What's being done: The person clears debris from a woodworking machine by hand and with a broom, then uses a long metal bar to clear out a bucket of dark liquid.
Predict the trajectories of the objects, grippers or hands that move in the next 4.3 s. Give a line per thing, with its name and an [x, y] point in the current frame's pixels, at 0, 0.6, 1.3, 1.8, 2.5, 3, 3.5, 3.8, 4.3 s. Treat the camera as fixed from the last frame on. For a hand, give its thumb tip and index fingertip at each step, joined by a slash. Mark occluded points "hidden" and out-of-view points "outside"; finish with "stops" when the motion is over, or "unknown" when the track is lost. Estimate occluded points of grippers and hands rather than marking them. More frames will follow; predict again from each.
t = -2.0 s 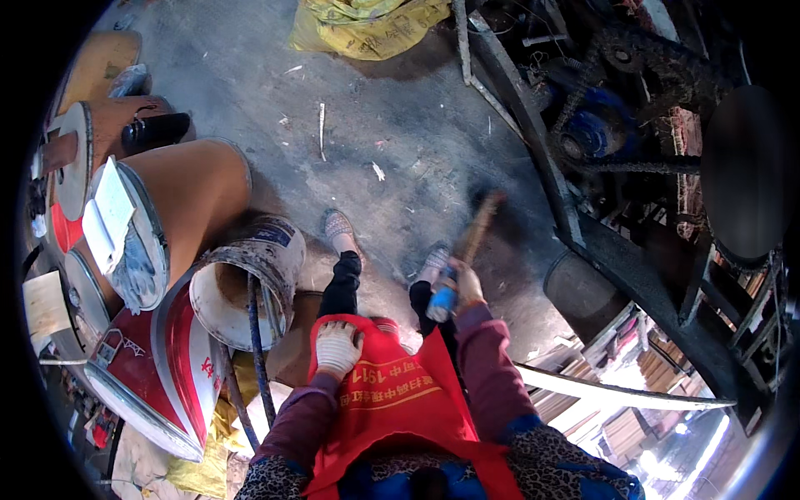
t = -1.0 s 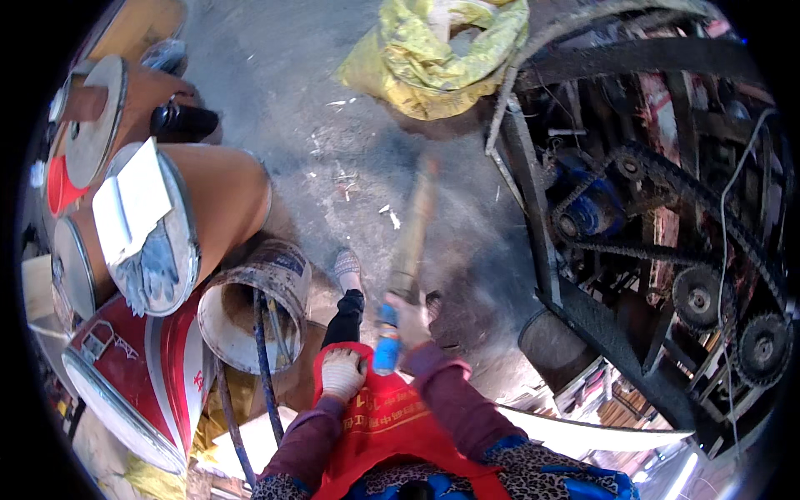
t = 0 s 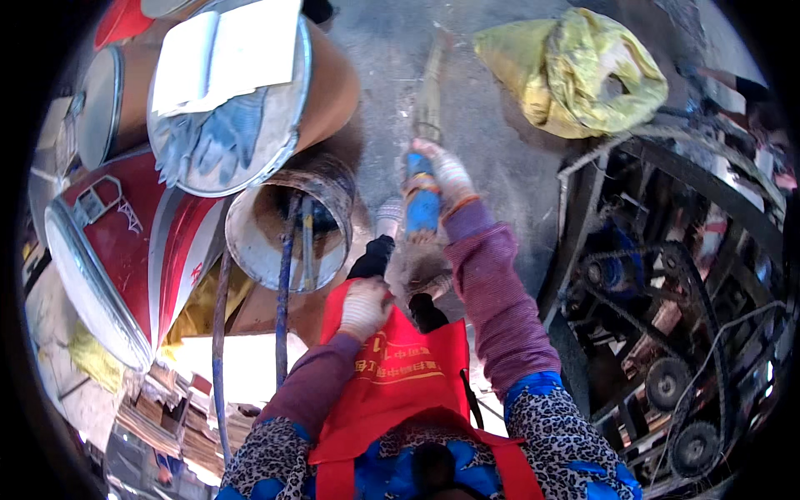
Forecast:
straw hand broom with blue-tipped handle: [429, 125] [454, 151] [440, 144] stops
long blue-handled metal scraper: [285, 275] [292, 240] [261, 306] [503, 272] [535, 244] [528, 226] [531, 209] [555, 192] [559, 198]
left hand: [390, 299]/[383, 288] [299, 308]/[275, 283] [270, 408]/[262, 405] [429, 390]/[421, 373] [469, 324]/[462, 322] [469, 270]/[463, 275] [469, 242]/[463, 239] [498, 222]/[491, 216] [509, 229]/[502, 232]
right hand: [427, 152]/[425, 156] [454, 237]/[471, 215] [369, 366]/[360, 357] [468, 330]/[466, 308] [518, 238]/[522, 237] [503, 242]/[508, 242] [517, 220]/[523, 220] [541, 198]/[546, 198] [541, 207]/[529, 207]

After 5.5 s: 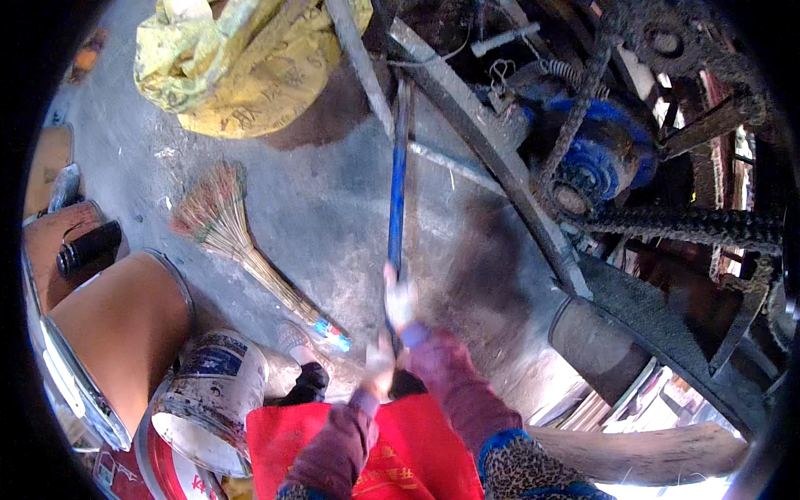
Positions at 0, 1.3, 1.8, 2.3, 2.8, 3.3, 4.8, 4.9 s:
long blue-handled metal scraper: [396, 212] [373, 200] [374, 238] [383, 271] [378, 359] [397, 374] [202, 195] [198, 203]
left hand: [397, 343]/[391, 329] [340, 314]/[346, 310] [334, 360]/[339, 349] [348, 400]/[360, 407] outside outside unknown
right hand: [391, 268]/[396, 269] [377, 239]/[366, 242] [372, 277]/[359, 292] [370, 345]/[367, 338] [348, 459]/[354, 460] [435, 448]/[435, 455] [147, 269]/[141, 289] [141, 267]/[134, 288]

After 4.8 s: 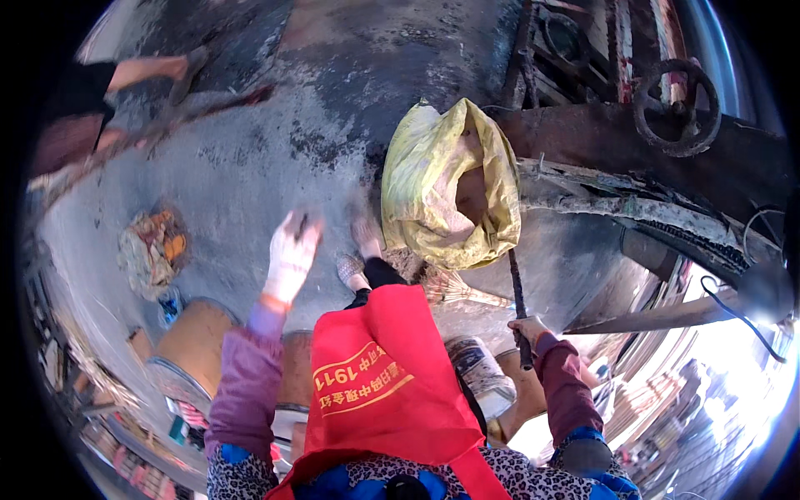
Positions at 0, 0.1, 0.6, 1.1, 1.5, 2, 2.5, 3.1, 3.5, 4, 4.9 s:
long blue-handled metal scraper: [518, 290] [516, 293] [515, 295] [508, 282] [504, 284] [497, 286] [493, 292] [487, 301] [476, 320] [488, 349] [567, 341]
dark grimy metal bar: [530, 81] [530, 81] [530, 81] [530, 81] [537, 92] [531, 93] [527, 82] [501, 80] [501, 80] [501, 80] hidden
left hand: [317, 233]/[319, 225] [340, 173]/[345, 167] [455, 77]/[448, 71] [529, 73]/[538, 66] [522, 77]/[523, 77] [487, 85]/[494, 75] [489, 94]/[487, 76] [407, 47]/[406, 57] [311, 240]/[299, 252] [308, 277]/[310, 269] [514, 404]/[513, 398]
right hand: [508, 323]/[514, 330] [504, 325]/[509, 332] [503, 323]/[506, 328] [493, 306]/[497, 310] [487, 298]/[489, 304] [480, 302]/[481, 306] [475, 309]/[475, 313] [469, 323]/[470, 326] [452, 359]/[451, 363] [456, 390]/[455, 390] [550, 400]/[551, 392]

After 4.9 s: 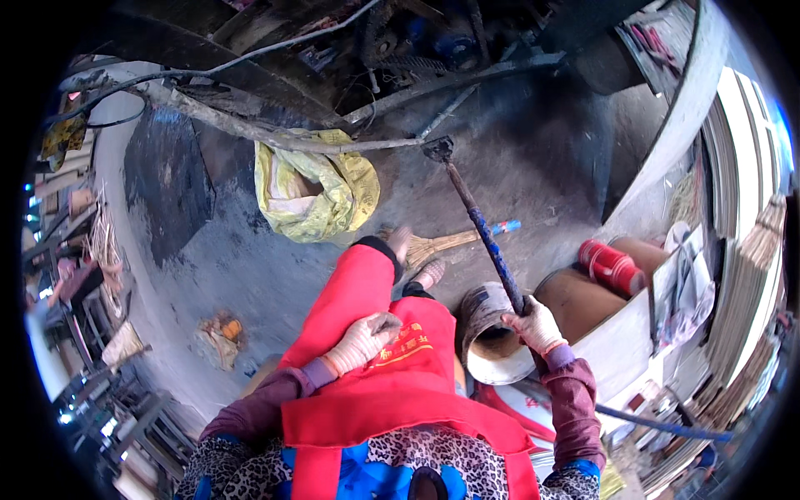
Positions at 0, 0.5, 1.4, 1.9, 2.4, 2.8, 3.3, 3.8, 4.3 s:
long blue-handled metal scraper: [482, 231] [489, 157] [449, 133] [397, 110] [384, 97] [403, 112] [382, 87] [409, 99] [416, 92]
left hand: [397, 335]/[401, 328] [463, 250]/[459, 249] [552, 268]/[549, 265] [530, 258]/[528, 254] [534, 249]/[534, 247] [529, 251]/[530, 249] stops
right hand: [507, 318]/[515, 306] [544, 221]/[552, 221] [485, 167]/[487, 168] [412, 133]/[417, 135] [398, 114]/[405, 114] [429, 124]/[437, 126] [394, 113]/[401, 115] [437, 104]/[445, 105] [443, 97]/[449, 93]

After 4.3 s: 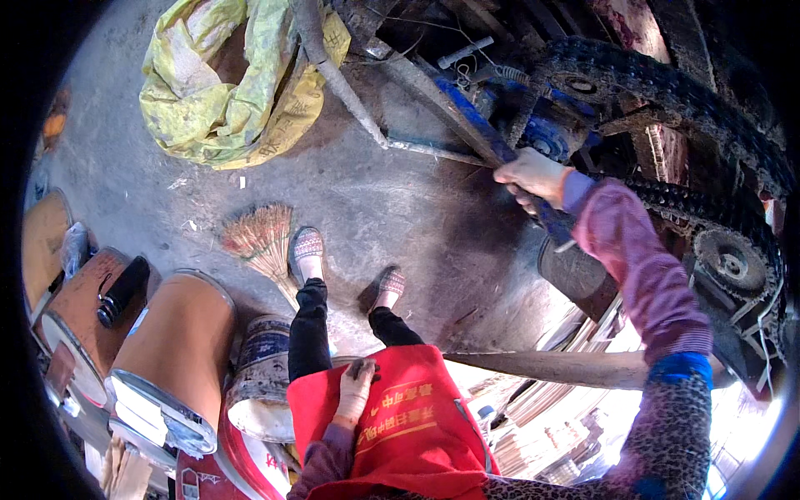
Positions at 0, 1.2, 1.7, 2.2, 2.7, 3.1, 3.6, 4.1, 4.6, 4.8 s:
long blue-handled metal scraper: [485, 131] [483, 257] [414, 194] [397, 156] [409, 209] [404, 156] [403, 165] [396, 166] [389, 137] [388, 139]
left hand: [371, 366]/[372, 362] [371, 367]/[374, 367] [362, 379]/[364, 376] [363, 384]/[364, 382] [364, 378]/[365, 375] [365, 378]/[365, 375] [366, 377]/[367, 373] [393, 355]/[397, 347] [392, 326]/[390, 322] [385, 319]/[383, 314]
right hand: [496, 175]/[509, 183] [492, 351]/[497, 347] [410, 269]/[416, 270] [387, 214]/[397, 212] [433, 295]/[439, 289] [412, 226]/[421, 223] [393, 247]/[403, 241] [398, 238]/[406, 235] [376, 209]/[384, 210] [375, 198]/[384, 198]

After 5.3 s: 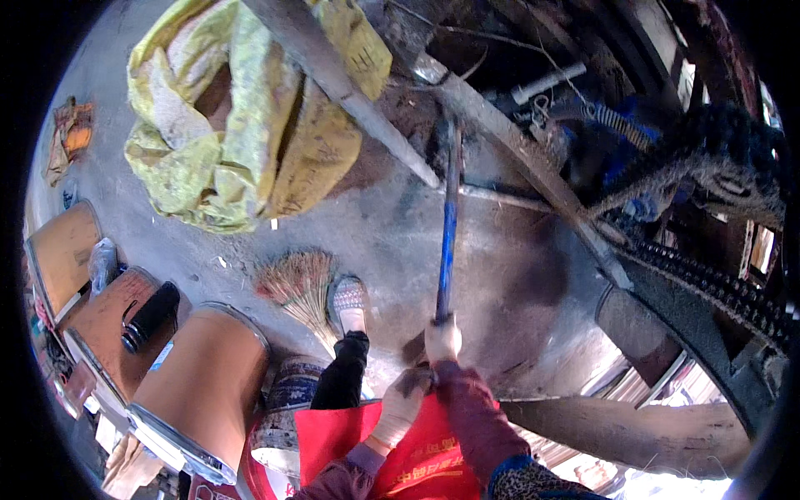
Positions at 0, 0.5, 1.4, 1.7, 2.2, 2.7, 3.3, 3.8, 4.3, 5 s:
long blue-handled metal scraper: [449, 225] [444, 218] [474, 259] [509, 312] [525, 349] [549, 373] [613, 314] [620, 281] [617, 258] [622, 278]
left hand: [423, 384]/[425, 375] [426, 386]/[429, 379] [418, 386]/[419, 386] [406, 402]/[407, 399] [362, 385]/[362, 382] [409, 423]/[408, 422] [475, 407]/[475, 404] [505, 393]/[503, 390] [516, 399]/[512, 397] [511, 394]/[506, 393]
right hand: [433, 316]/[443, 315] [457, 318]/[465, 313] [487, 350]/[496, 342] [502, 408]/[512, 406] [494, 408]/[487, 417] [503, 445]/[497, 447] [602, 344]/[594, 320] [611, 294]/[607, 282] [605, 271]/[598, 265] [603, 315]/[594, 296]

